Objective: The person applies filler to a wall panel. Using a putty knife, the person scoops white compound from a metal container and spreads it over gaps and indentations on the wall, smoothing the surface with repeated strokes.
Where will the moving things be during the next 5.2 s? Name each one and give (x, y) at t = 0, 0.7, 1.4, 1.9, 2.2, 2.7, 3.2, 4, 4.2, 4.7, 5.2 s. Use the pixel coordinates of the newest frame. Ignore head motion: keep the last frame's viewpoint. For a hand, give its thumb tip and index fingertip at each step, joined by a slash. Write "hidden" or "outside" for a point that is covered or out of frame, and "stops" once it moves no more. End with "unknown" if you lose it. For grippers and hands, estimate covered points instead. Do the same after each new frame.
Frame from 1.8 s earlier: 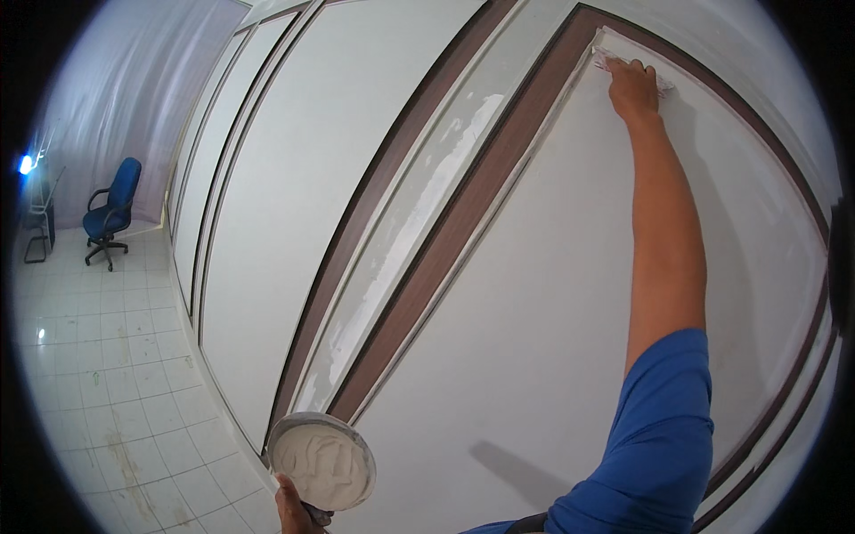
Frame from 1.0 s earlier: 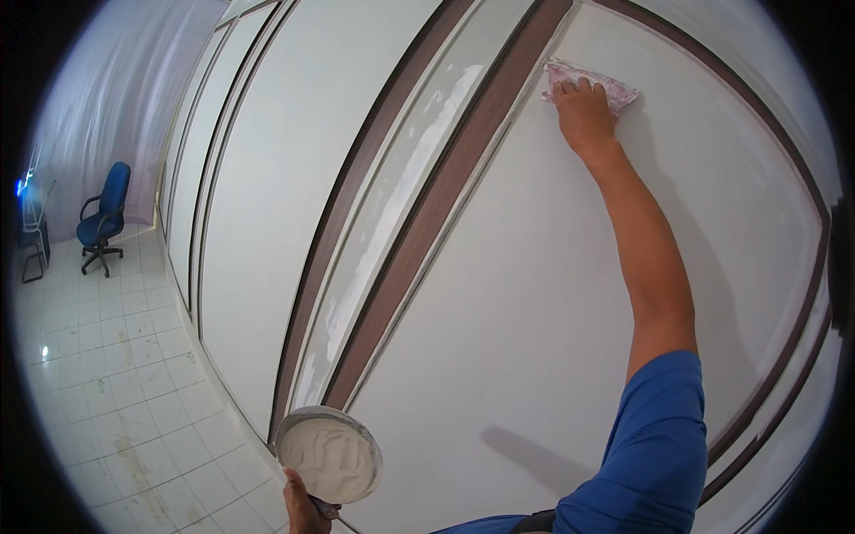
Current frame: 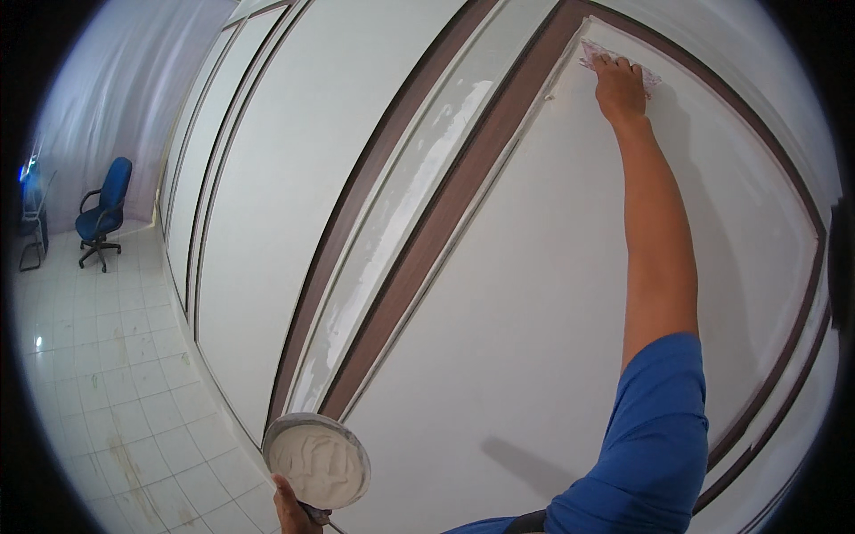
red plastic putty knife: (619, 67) (614, 74) (577, 135) (554, 180) (538, 209) (630, 83) (622, 70) (596, 104) (574, 135) (513, 225) (614, 91)
round metal container of white filler: (317, 462) (305, 464) (298, 476) (294, 481) (285, 482) (298, 477) (291, 470) (292, 470) (296, 475) (291, 482) (289, 473)
left hand: (278, 474)/(302, 465) (265, 475)/(289, 468) (255, 488)/(280, 479) (257, 493)/(284, 487) (240, 493)/(268, 480) (253, 486)/(279, 472) (254, 484)/(276, 472) (253, 483)/(276, 474) (257, 487)/(282, 478) (245, 492)/(270, 479) (249, 486)/(273, 472)
right hand: (604, 73)/(598, 60) (596, 80)/(591, 70) (553, 142)/(551, 136) (518, 197)/(521, 185) (522, 218)/(513, 207) (610, 93)/(604, 73) (597, 73)/(594, 56) (566, 109)/(567, 93) (542, 145)/(544, 128) (474, 242)/(479, 220) (585, 97)/(585, 78)

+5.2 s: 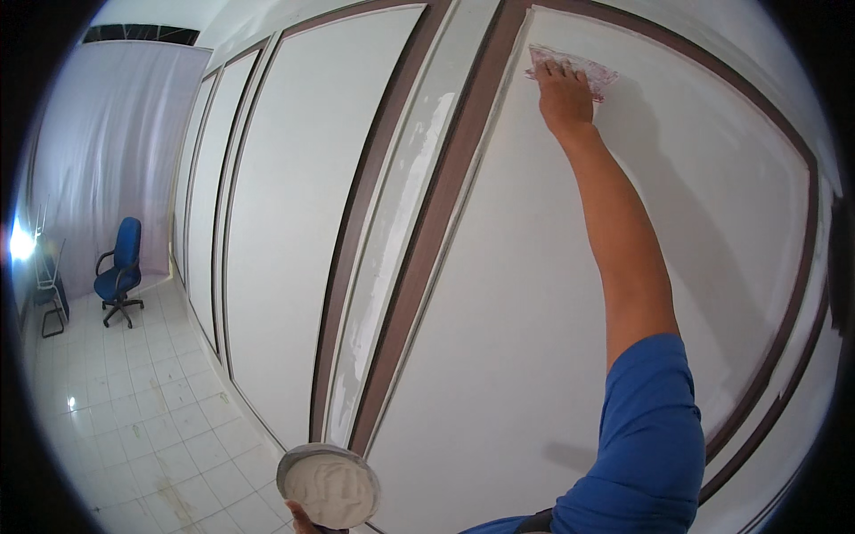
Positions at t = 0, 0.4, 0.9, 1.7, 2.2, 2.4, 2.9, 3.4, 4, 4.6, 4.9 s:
red plastic putty knife: (572, 69) (575, 66) (577, 56) (535, 130) (504, 124) (553, 85) (562, 79) (559, 76) (531, 149) (529, 133) (553, 103)
round metal container of white filler: (327, 486) (312, 482) (315, 487) (319, 496) (306, 505) (309, 504) (313, 501) (318, 501) stops
right hand: (545, 82)/(541, 64) (552, 73)/(549, 56) (553, 61)/(549, 47) (499, 139)/(503, 129) (468, 144)/(469, 121) (524, 91)/(522, 72) (538, 87)/(531, 70) (535, 84)/(530, 67) (500, 164)/(498, 143) (513, 151)/(501, 129) (535, 107)/(531, 105)

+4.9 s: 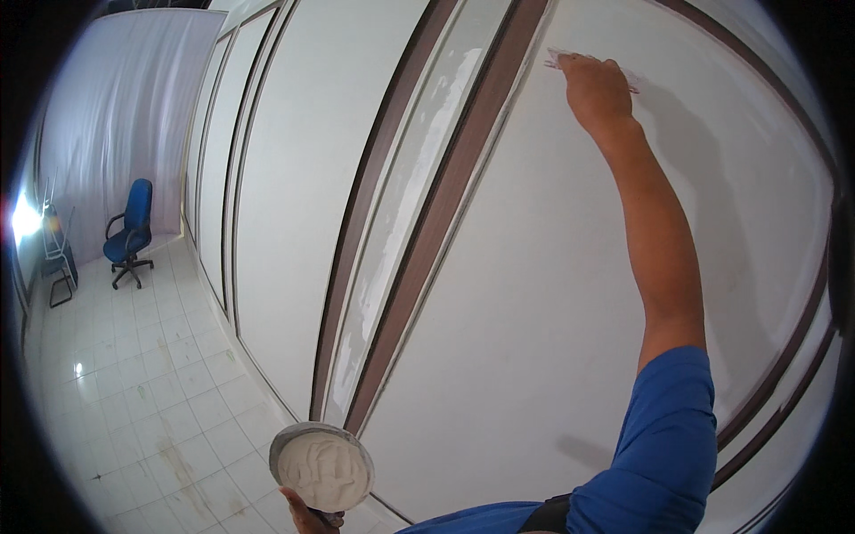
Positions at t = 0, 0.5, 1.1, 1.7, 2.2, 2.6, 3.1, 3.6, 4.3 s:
red plastic putty knife: (592, 69) (577, 94) (564, 97) (565, 95) (556, 114) (555, 117) (445, 239) (541, 410) (552, 413)
round metal container of white filler: (322, 467) (322, 464) (310, 473) (313, 470) (315, 468) (319, 471) (307, 461) (317, 458) (369, 446)
right hand: (573, 71)/(568, 69) (547, 104)/(548, 91) (531, 106)/(534, 96) (532, 99)/(535, 95) (525, 121)/(528, 111) (522, 125)/(522, 113) (491, 301)/(482, 262) (569, 422)/(568, 401) (598, 423)/(596, 396)

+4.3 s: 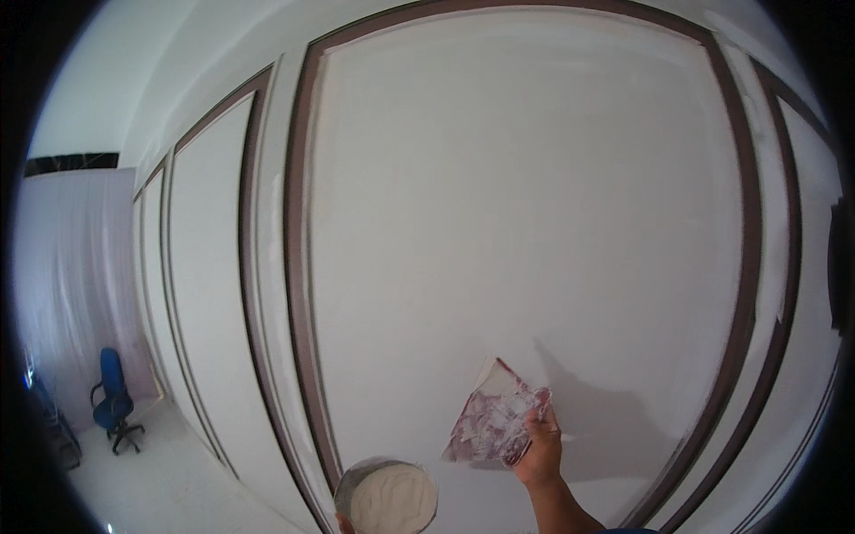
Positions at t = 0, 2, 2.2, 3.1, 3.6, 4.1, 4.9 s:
red plastic putty knife: (497, 418) (391, 166) (389, 164) (391, 160) (435, 130) (410, 369) (395, 443)
round metal container of white filler: (386, 498) (384, 484) (359, 487) (335, 494) (336, 484) (336, 446) (324, 481)
left hand: (342, 516)/(384, 504) (349, 499)/(379, 489) (325, 516)/(350, 492) (315, 515)/(328, 493) (306, 510)/(330, 486) (306, 470)/(331, 447) (289, 513)/(315, 486)
right hand: (534, 409)/(527, 392) (390, 148)/(414, 135) (391, 136)/(412, 131) (394, 136)/(409, 145) (452, 109)/(447, 116) (435, 378)/(422, 370) (426, 454)/(404, 446)

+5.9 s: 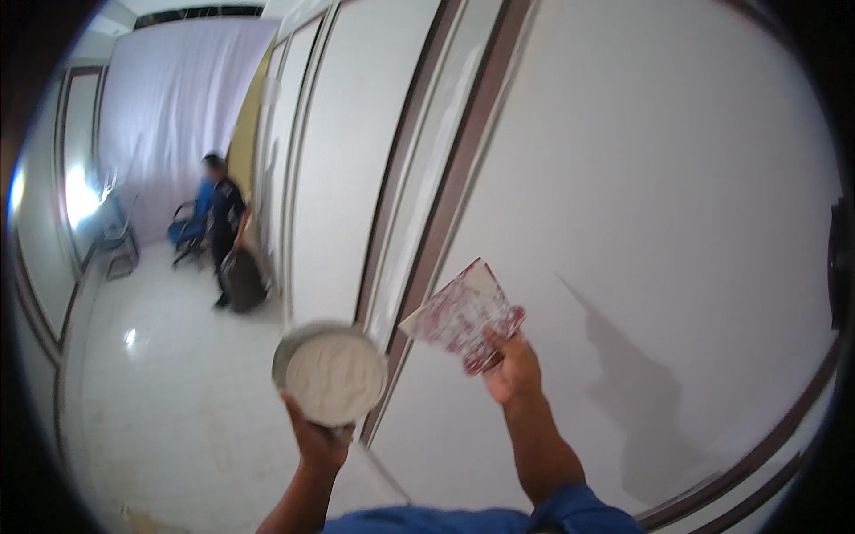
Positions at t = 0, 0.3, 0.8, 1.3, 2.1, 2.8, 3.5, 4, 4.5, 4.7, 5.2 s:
red plastic putty knife: (465, 316) (616, 108) (662, 16) outside outside outside outside (599, 18) (578, 97) (567, 141) (565, 176)
round metal container of white filler: (331, 372) (413, 374) (465, 362) (482, 341) (488, 333) (487, 334) (487, 333) (481, 328) (483, 331) (484, 332) (473, 328)
left hand: (279, 390)/(320, 366) (370, 382)/(401, 380) (437, 366)/(460, 370) (462, 347)/(479, 356) (472, 335)/(487, 361) (472, 338)/(488, 368) (469, 334)/(482, 355) (463, 329)/(481, 367) (461, 327)/(480, 343) (462, 327)/(481, 344) (444, 323)/(471, 336)
right hand: (494, 321)/(493, 302) (629, 149)/(629, 127) (653, 33)/(634, 1) (616, 10)/outside outside outside outside (575, 25)/(576, 23) (552, 110)/(553, 99) (541, 163)/(540, 145) (557, 200)/(541, 174)

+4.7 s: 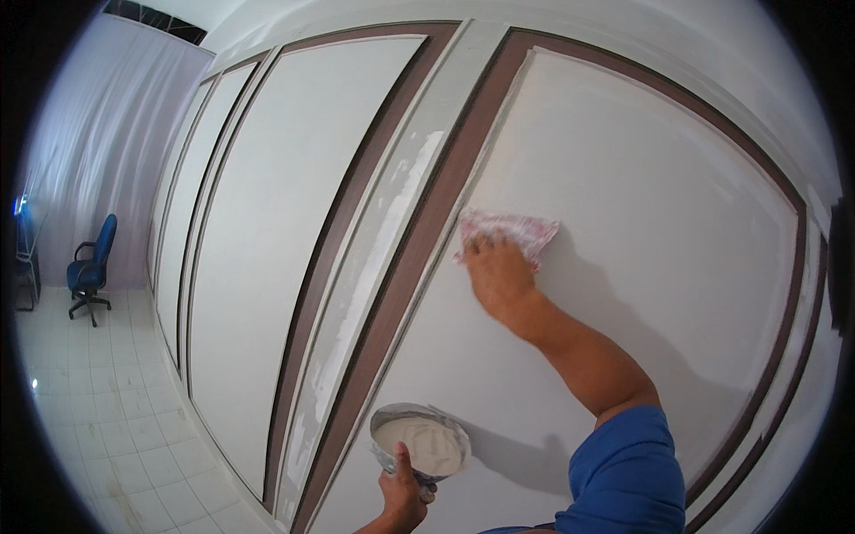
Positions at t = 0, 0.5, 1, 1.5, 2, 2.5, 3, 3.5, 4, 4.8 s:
red plastic putty knife: (508, 236) (518, 284) (580, 240) (553, 354) (558, 350) (514, 433) (562, 393) (552, 424) (526, 427) (522, 432)
round metal container of white filler: (419, 443) (407, 440) (403, 429) (404, 427) (417, 429) (398, 424) (412, 428) (398, 425) (433, 453) (427, 448)
left hand: (397, 443)/(415, 453) (377, 442)/(403, 446) (368, 444)/(396, 434) (362, 457)/(391, 430) (364, 452)/(405, 428) (333, 446)/(380, 415) (347, 450)/(389, 421) (343, 453)/(380, 418) (398, 463)/(406, 447) (393, 452)/(407, 454)
right hand: (477, 260)/(476, 239) (509, 310)/(491, 282) (575, 254)/(559, 238) (580, 336)/(572, 319) (575, 373)/(572, 350) (543, 457)/(518, 454) (586, 391)/(577, 375) (573, 414)/(563, 398) (557, 422)/(537, 430) (524, 419)/(508, 412)

